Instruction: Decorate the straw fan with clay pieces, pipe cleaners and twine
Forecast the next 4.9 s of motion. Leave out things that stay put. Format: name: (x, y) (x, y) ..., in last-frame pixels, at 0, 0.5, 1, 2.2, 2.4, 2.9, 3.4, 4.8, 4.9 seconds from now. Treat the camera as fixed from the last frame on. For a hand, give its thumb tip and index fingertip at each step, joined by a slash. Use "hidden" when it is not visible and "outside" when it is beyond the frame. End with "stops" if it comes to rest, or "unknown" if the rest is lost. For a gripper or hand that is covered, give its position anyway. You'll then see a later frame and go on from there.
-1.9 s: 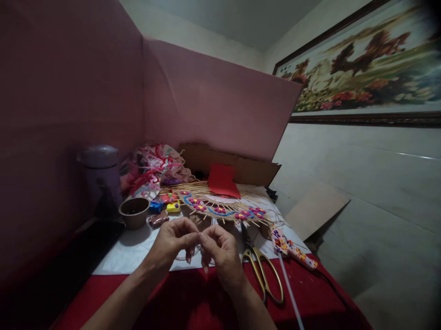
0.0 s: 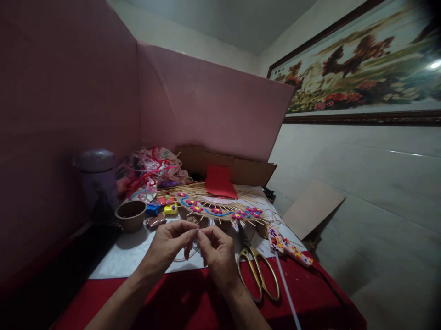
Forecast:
left hand: (201, 231)/(200, 232) (200, 236)/(199, 235) (203, 237)/(201, 236) (200, 235)/(195, 242) (201, 235)/(196, 243) (203, 235)/(201, 240) (201, 233)/(197, 234) (266, 251)/(275, 251) (268, 249)/(276, 248)
right hand: (199, 232)/(196, 241) (198, 234)/(199, 245) (200, 236)/(200, 249) (198, 235)/(194, 243) (197, 237)/(197, 247) (200, 235)/(200, 246) (200, 231)/(197, 242) (297, 252)/(288, 241) (297, 252)/(288, 241)

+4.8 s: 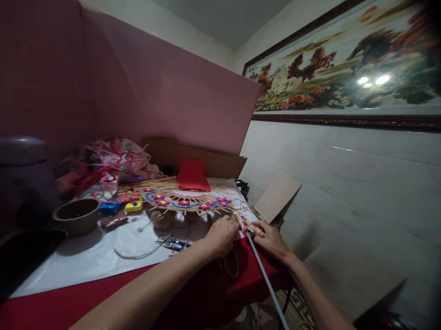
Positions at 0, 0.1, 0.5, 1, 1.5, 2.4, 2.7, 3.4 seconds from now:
floral-patterned hot glue gun: (249, 225) (249, 226) (281, 207) (271, 201) (279, 188) (208, 239) stops
left hand: (229, 237)/(237, 236) (231, 236)/(239, 233) (233, 233)/(237, 233) (215, 236)/(217, 240) (182, 219)/(180, 221) (183, 224)/(182, 221) (185, 224)/(182, 222) (187, 225)/(182, 226)
right hand: (257, 235)/(250, 226) (256, 235)/(250, 226) (271, 213)/(270, 216) (266, 204)/(262, 207) (276, 192)/(268, 194) (206, 252)/(202, 256) (204, 253)/(197, 241) (204, 252)/(200, 247)

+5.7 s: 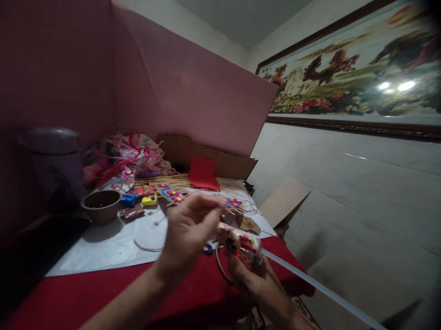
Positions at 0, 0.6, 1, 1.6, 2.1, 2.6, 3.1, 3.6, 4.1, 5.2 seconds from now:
floral-patterned hot glue gun: (241, 243) (227, 236) (226, 236) (228, 236) (228, 238) (227, 238) (227, 238) (227, 239) (228, 239) (230, 235)
left hand: (225, 214)/(225, 212) (198, 217)/(193, 218) (200, 220)/(195, 221) (200, 221)/(194, 220) (201, 223)/(198, 220) (201, 224)/(196, 221) stops
right hand: (231, 255)/(227, 264) (216, 249)/(219, 273) (215, 244)/(216, 267) (218, 246)/(222, 272) (217, 245)/(213, 267) (218, 247)/(212, 256) (217, 248)/(212, 260) (217, 248)/(213, 262) (218, 250)/(213, 259) (219, 245)/(212, 241)

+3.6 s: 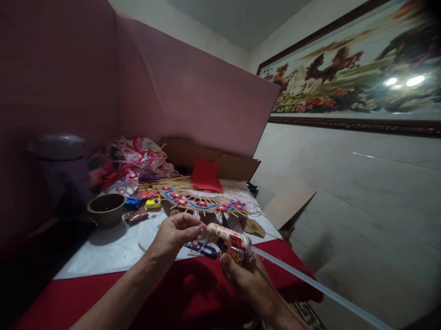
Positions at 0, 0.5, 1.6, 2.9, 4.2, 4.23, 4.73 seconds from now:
right hand: (220, 252)/(217, 266) (222, 253)/(217, 262) (222, 249)/(215, 244) (218, 252)/(214, 258) (219, 254)/(215, 259) (219, 254)/(215, 258) (218, 252)/(216, 250)

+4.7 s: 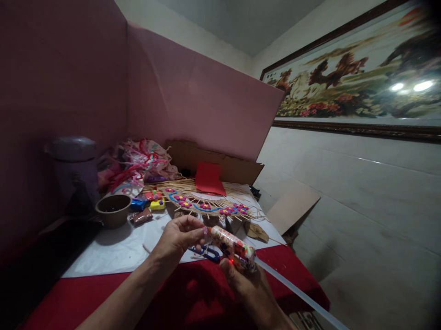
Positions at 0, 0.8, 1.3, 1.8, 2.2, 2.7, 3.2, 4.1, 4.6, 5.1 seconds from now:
floral-patterned hot glue gun: (234, 247) (236, 244) (240, 239) (257, 239) (266, 239) stops
small pink clay piece: (206, 230) (206, 232) (207, 232) (207, 231) (206, 229) (196, 216) (157, 201) (164, 211) stops
left hand: (208, 231)/(202, 228) (208, 231)/(202, 228) (209, 232)/(202, 229) (210, 231)/(202, 228) (210, 231)/(202, 227) (197, 218)/(191, 213) (163, 199)/(156, 198) (168, 210)/(163, 208) stops
right hand: (223, 256)/(220, 254) (222, 254)/(218, 245) (229, 249)/(231, 273) unknown

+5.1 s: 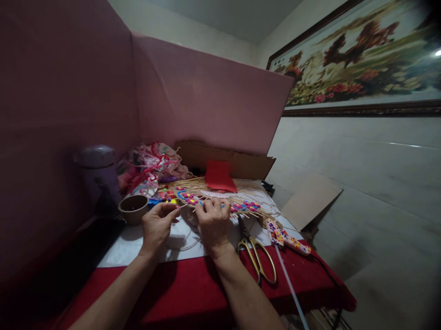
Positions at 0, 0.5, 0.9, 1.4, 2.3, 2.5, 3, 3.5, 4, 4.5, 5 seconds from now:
left hand: (183, 208)/(178, 206) (183, 208)/(179, 206) (184, 207)/(180, 207) (184, 207)/(180, 206) (181, 206)/(175, 203) (182, 206)/(177, 204) (182, 206)/(180, 206) (183, 206)/(181, 206) (162, 202)/(164, 201) (157, 198)/(157, 213) (166, 207)/(173, 211)
right hand: (199, 208)/(197, 208) (198, 208)/(197, 208) (198, 208)/(196, 208) (198, 208)/(196, 208) (200, 208)/(197, 206) (200, 208)/(197, 206) (200, 208)/(197, 206) (200, 209)/(197, 206) (203, 210)/(199, 200) (215, 219)/(215, 224) (212, 222)/(209, 226)

